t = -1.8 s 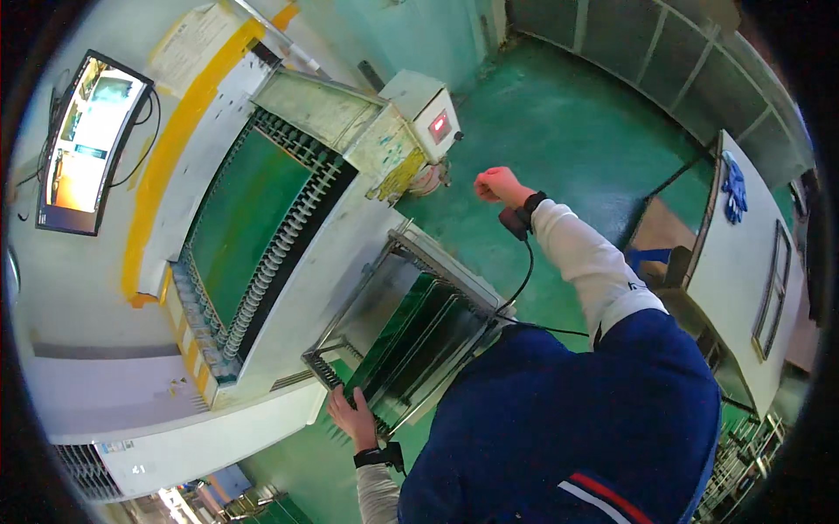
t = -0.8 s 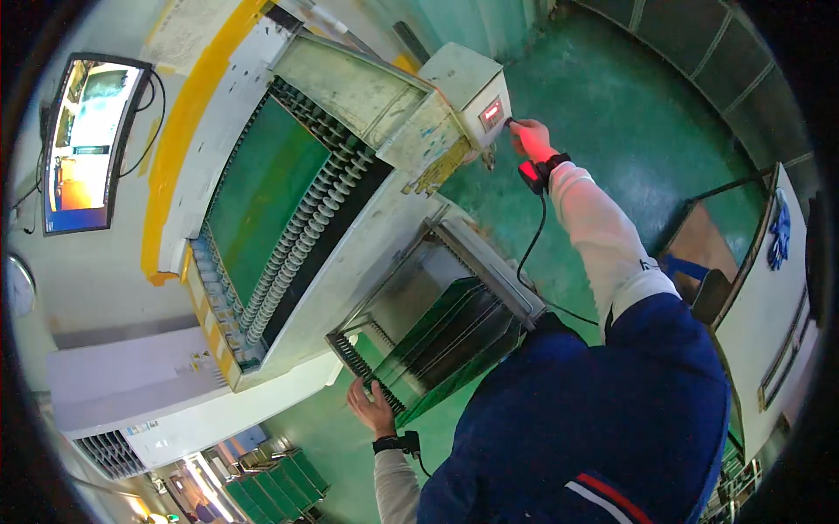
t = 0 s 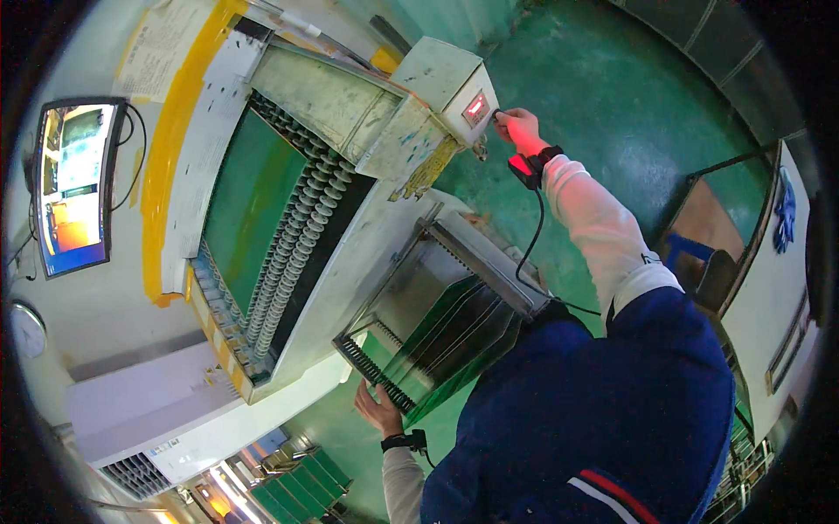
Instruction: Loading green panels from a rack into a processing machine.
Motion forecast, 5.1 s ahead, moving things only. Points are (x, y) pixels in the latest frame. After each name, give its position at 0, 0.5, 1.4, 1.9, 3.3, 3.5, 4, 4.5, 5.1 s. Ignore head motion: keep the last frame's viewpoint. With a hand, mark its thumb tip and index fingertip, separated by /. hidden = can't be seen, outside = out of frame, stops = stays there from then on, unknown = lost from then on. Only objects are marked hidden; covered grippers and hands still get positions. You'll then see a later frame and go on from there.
green rectangular panel: (430, 324) (430, 324) (430, 324) (430, 324) (398, 320) (396, 324) (363, 368) (232, 336) (278, 321)
left hand: (380, 387)/(364, 382) (380, 387)/(364, 382) (383, 387)/(365, 383) (383, 380)/(359, 378) (400, 390)/(368, 385) stops
right hand: (495, 113)/(499, 115) (495, 113)/(499, 115) (495, 114)/(498, 118) (458, 216)/(468, 215) (399, 310)/(404, 295) (402, 309)/(405, 297) (369, 336)/(369, 319) (287, 294)/(280, 277) (342, 304)/(350, 304)

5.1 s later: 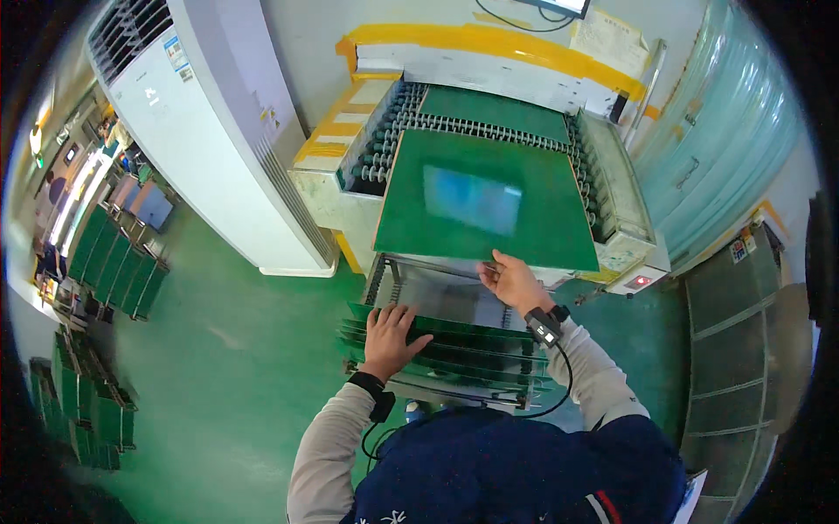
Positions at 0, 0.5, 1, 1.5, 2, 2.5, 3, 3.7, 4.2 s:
green rectangular panel: (485, 196) (492, 183) (497, 176) (494, 177) (461, 172) stops
green rectangular panel: (452, 330) (452, 330) (452, 330) (452, 330) (452, 330) (441, 319) (439, 320) (440, 318) (442, 312)
right hand: (498, 251)/(494, 257) (483, 231)/(470, 246) (485, 221)/(472, 234) (490, 215)/(479, 226) (454, 277)/(455, 286) (458, 315)/(466, 314) (458, 314)/(469, 315) (459, 313)/(475, 316) (468, 313)/(477, 310)

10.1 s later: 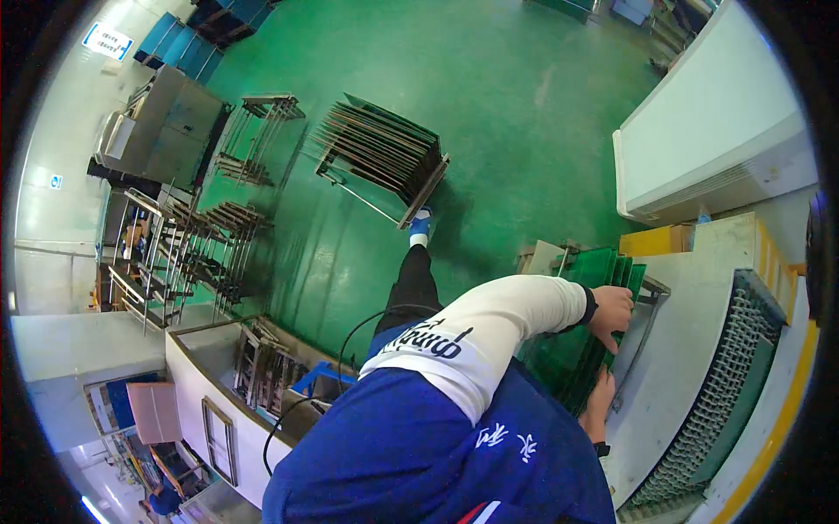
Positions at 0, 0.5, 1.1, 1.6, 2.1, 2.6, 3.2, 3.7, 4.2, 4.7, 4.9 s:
green rectangular panel: (616, 343) (620, 341) (619, 347) (614, 344) (617, 346) (633, 351) (696, 367) (729, 411) (717, 423) (730, 411) (730, 411)
right hand: (605, 367)/(596, 369) (607, 366)/(599, 370) (612, 366)/(607, 374) (606, 366)/(604, 369) (613, 368)/(612, 373) (622, 384)/(624, 390) (676, 443)/(682, 438) (676, 445)/(678, 446) (684, 429)/(681, 421) (699, 412)/(692, 399) (691, 398)/(680, 389)

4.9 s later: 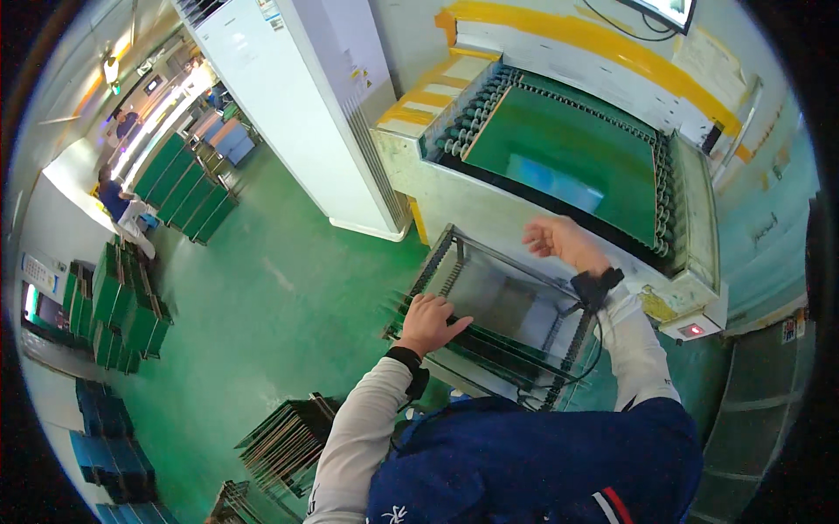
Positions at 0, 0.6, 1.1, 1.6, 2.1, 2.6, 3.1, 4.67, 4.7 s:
left hand: (468, 320)/(447, 318) (466, 322)/(446, 316) (468, 326)/(453, 311) (470, 324)/(455, 309) (469, 328)/(455, 315) (472, 328)/(457, 315) (472, 326)/(459, 313) (477, 316)/(462, 304) (478, 317)/(462, 305)
right hand: (540, 215)/(530, 229) (484, 333)/(485, 328) (495, 325)/(501, 323) (509, 323)/(521, 322) (510, 320)/(518, 317) (516, 319)/(524, 315) (513, 320)/(527, 317) (515, 310)/(529, 312) (515, 310)/(529, 312)

